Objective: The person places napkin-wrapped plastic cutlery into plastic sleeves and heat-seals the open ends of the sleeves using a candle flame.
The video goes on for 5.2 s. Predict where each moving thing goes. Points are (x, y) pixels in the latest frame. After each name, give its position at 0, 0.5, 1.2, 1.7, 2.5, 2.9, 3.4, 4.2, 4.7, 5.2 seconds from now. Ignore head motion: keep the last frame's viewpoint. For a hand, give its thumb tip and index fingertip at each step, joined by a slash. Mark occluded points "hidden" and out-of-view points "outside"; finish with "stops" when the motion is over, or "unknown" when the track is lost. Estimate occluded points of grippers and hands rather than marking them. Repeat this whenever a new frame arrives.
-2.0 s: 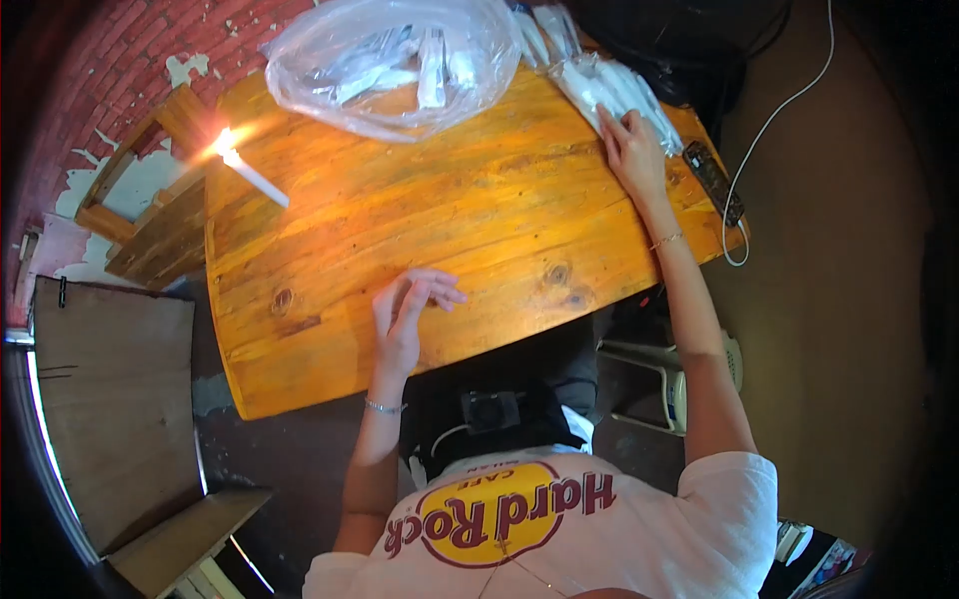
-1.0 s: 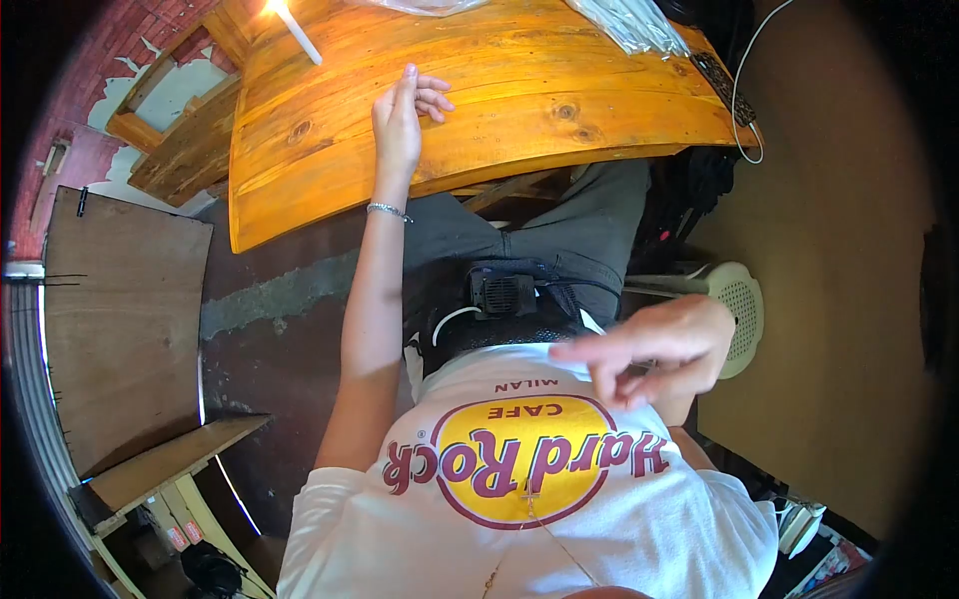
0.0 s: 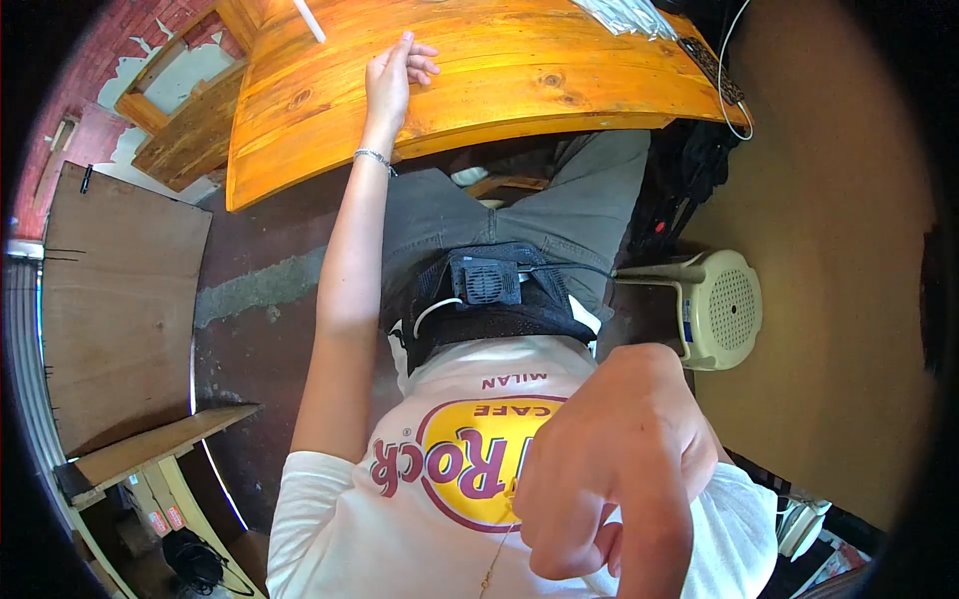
clear sleeve of napkin-wrapped cutlery: outside outside outside outside outside outside (406, 45) (411, 4) (405, 6) (402, 30)
left hand: (406, 36)/(433, 54) (405, 36)/(429, 53) (433, 46)/(446, 62) (426, 52)/(441, 67) (422, 49)/(437, 62) (378, 8)/outside (419, 71)/(433, 76) (427, 22)/(417, 16) (433, 20)/(436, 12) (428, 25)/(433, 23)
right hand: (643, 580)/outside (697, 426)/(667, 446) (290, 77)/(249, 135) outside outside outside outside/(420, 1) outside outside (410, 9)/(399, 1)

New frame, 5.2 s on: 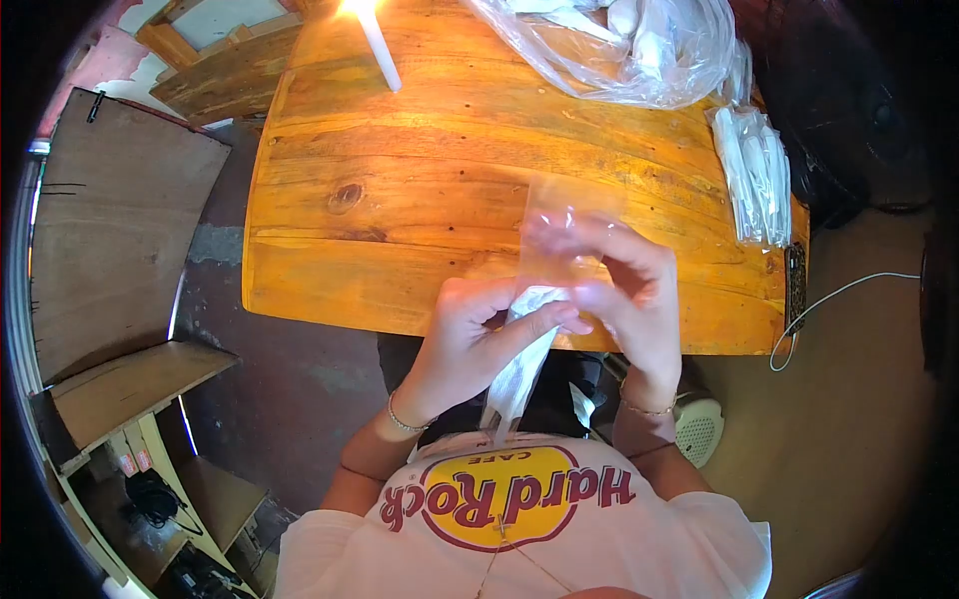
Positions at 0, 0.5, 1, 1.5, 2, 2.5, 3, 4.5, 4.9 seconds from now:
clear sleeve of napkin-wrapped cutlery: (529, 332) (536, 330) (535, 348) (543, 345) (519, 324) (534, 312) (536, 323) (539, 334) (530, 343)
left hand: (567, 317)/(573, 292) (563, 312)/(581, 295) (566, 325)/(578, 311) (565, 329)/(578, 318) (551, 308)/(563, 298) (528, 275)/(529, 249) (525, 277)/(541, 259) (528, 281)/(546, 287) (549, 292)/(544, 273)
right hand: (558, 287)/(547, 222) (676, 236)/(612, 181) (609, 321)/(545, 273) (663, 268)/(578, 234) (593, 261)/(587, 210) (588, 262)/(585, 245) (604, 284)/(602, 276) (586, 315)/(583, 310) (598, 316)/(587, 307)

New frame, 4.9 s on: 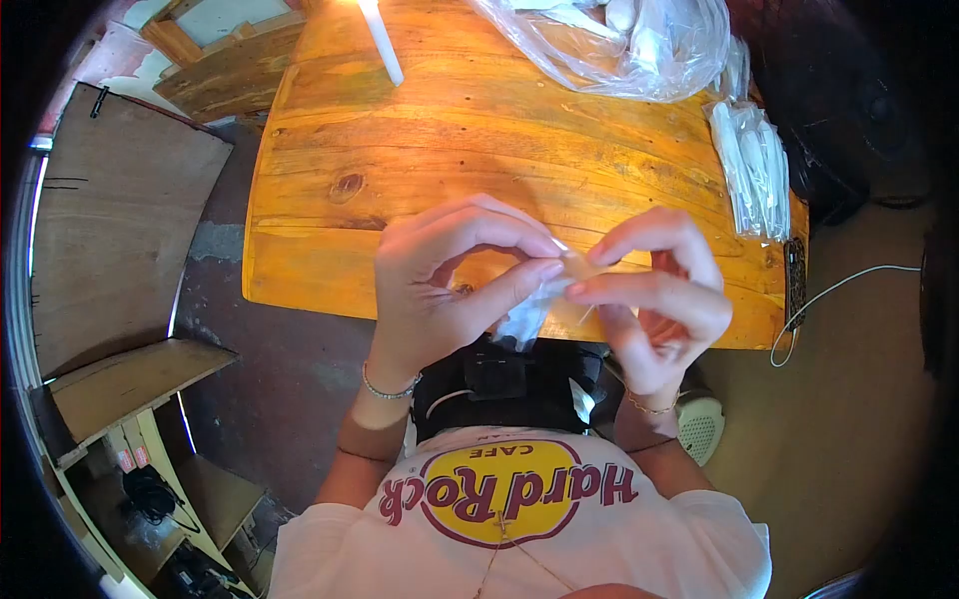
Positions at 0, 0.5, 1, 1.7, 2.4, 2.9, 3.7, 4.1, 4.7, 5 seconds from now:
clear sleeve of napkin-wrapped cutlery: (527, 311) (516, 290) (519, 294) (505, 213) (463, 106) (438, 100) (429, 85) (420, 101) (409, 77) (404, 89)
left hand: (547, 270)/(541, 248) (518, 258)/(505, 188) (525, 253)/(535, 236) (492, 167)/(497, 135) (445, 71)/(444, 58) (427, 69)/(419, 46) (399, 37)/(417, 53) (378, 45)/(400, 73) (373, 45)/(388, 63) (378, 40)/(381, 62)
right hand: (597, 293)/(585, 280) (570, 241)/(575, 233) (570, 252)/(572, 244) (571, 165)/(572, 159) (493, 54)/(485, 40) (468, 30)/(453, 27) (444, 27)/(436, 35) (423, 10)/(415, 19) outside (410, 30)/(401, 34)

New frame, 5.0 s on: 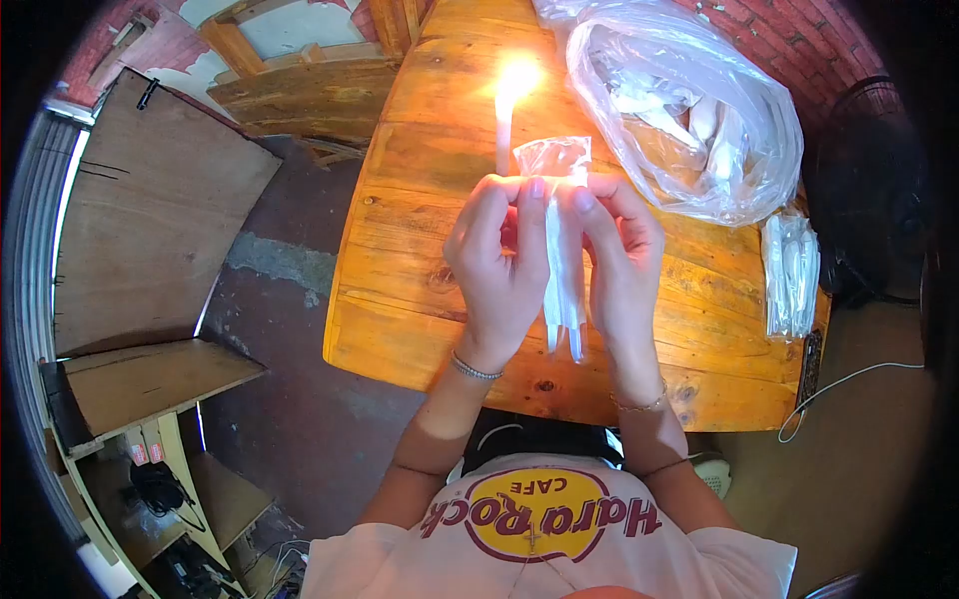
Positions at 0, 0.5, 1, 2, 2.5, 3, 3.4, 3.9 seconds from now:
clear sleeve of napkin-wrapped cutlery: (562, 252) (548, 250) (554, 239) (540, 232) (527, 230) (520, 230) (511, 231) (505, 233)
left hand: (538, 184)/(535, 205) (523, 163)/(530, 187) (532, 147)/(544, 177) (517, 136)/(521, 157) (496, 133)/(502, 160) (485, 135)/(503, 153) (476, 131)/(487, 155) (464, 132)/(479, 151)
right hand: (577, 193)/(564, 187) (573, 176)/(563, 183) (582, 158)/(575, 166) (564, 150)/(558, 154) (549, 144)/(543, 153) (540, 140)/(533, 151) (529, 141)/(522, 150) (518, 140)/(512, 151)

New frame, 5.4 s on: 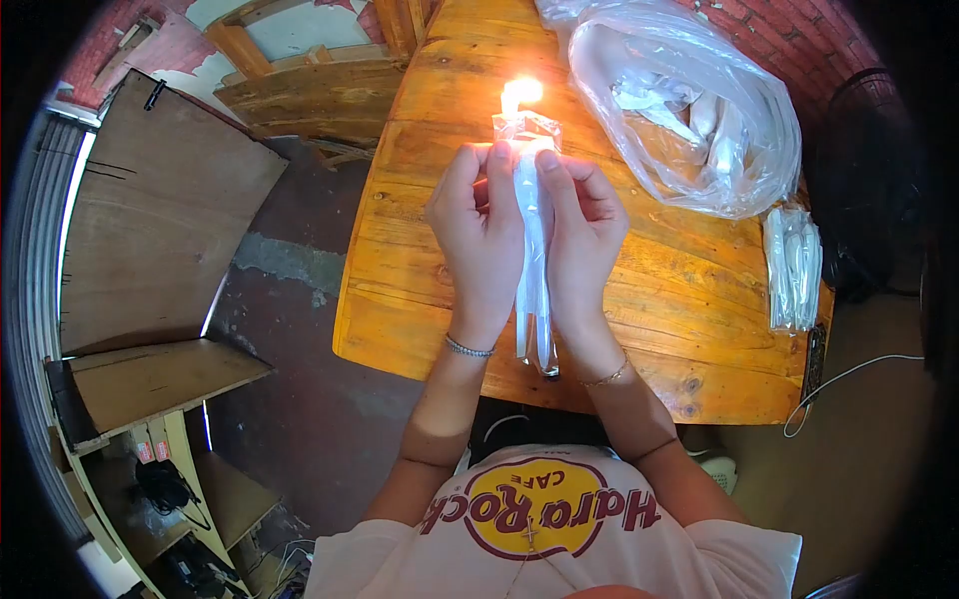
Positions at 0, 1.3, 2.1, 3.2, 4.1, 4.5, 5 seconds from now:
clear sleeve of napkin-wrapped cutlery: (532, 240) (536, 220) (509, 228) (590, 281) (633, 341) (636, 351) (638, 349)
left hand: (502, 147)/(508, 175) (506, 130)/(507, 148) (473, 132)/(481, 155) (568, 198)/(573, 213) (630, 364)/(635, 359) (622, 362)/(627, 355) (622, 363)/(623, 362)
right hand: (550, 158)/(542, 163) (554, 141)/(543, 137) (522, 136)/(511, 142) (619, 211)/(618, 216) (688, 341)/(714, 332) (700, 326)/(715, 316) (715, 314)/(720, 303)

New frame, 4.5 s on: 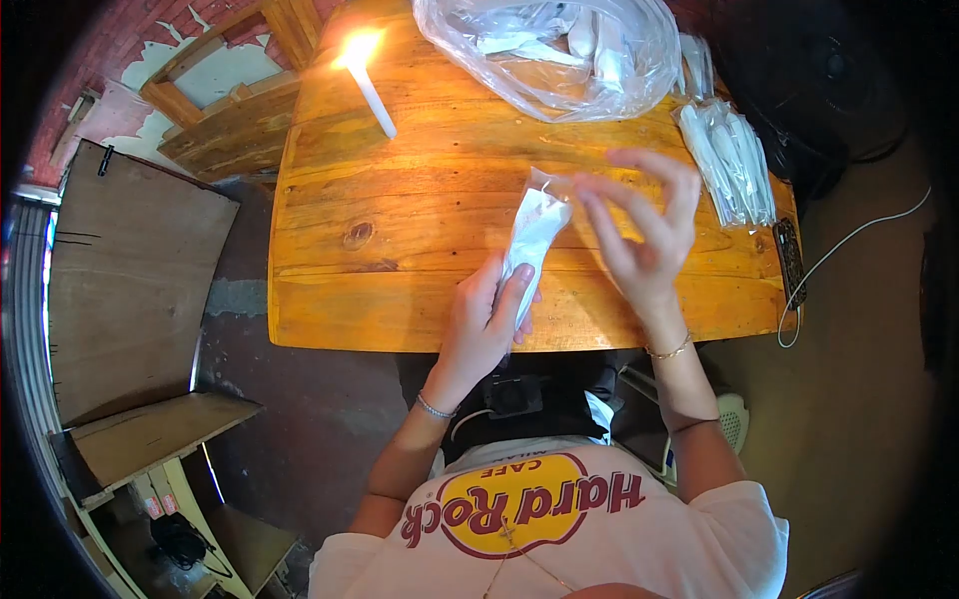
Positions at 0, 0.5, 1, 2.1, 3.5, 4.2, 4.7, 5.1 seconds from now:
clear sleeve of napkin-wrapped cutlery: (529, 252) (529, 247) (529, 250) (562, 283) (741, 158) (733, 160) stops
clear sleeve of napkin-wrapped cutlery: (530, 49) (530, 49) (530, 49) (530, 49) (530, 49) (530, 49) (511, 45) (526, 28)
left hand: (523, 271)/(534, 268) (523, 271)/(531, 275) (527, 262)/(539, 256) (543, 230)/(543, 220) (507, 252)/(505, 251) stops
right hand: (586, 199)/(591, 177) (592, 176)/(593, 163) (591, 215)/(591, 189) (581, 228)/(577, 214) (723, 169)/(736, 142) (635, 87)/(633, 80) (506, 41)/(507, 20) (520, 37)/(519, 20)

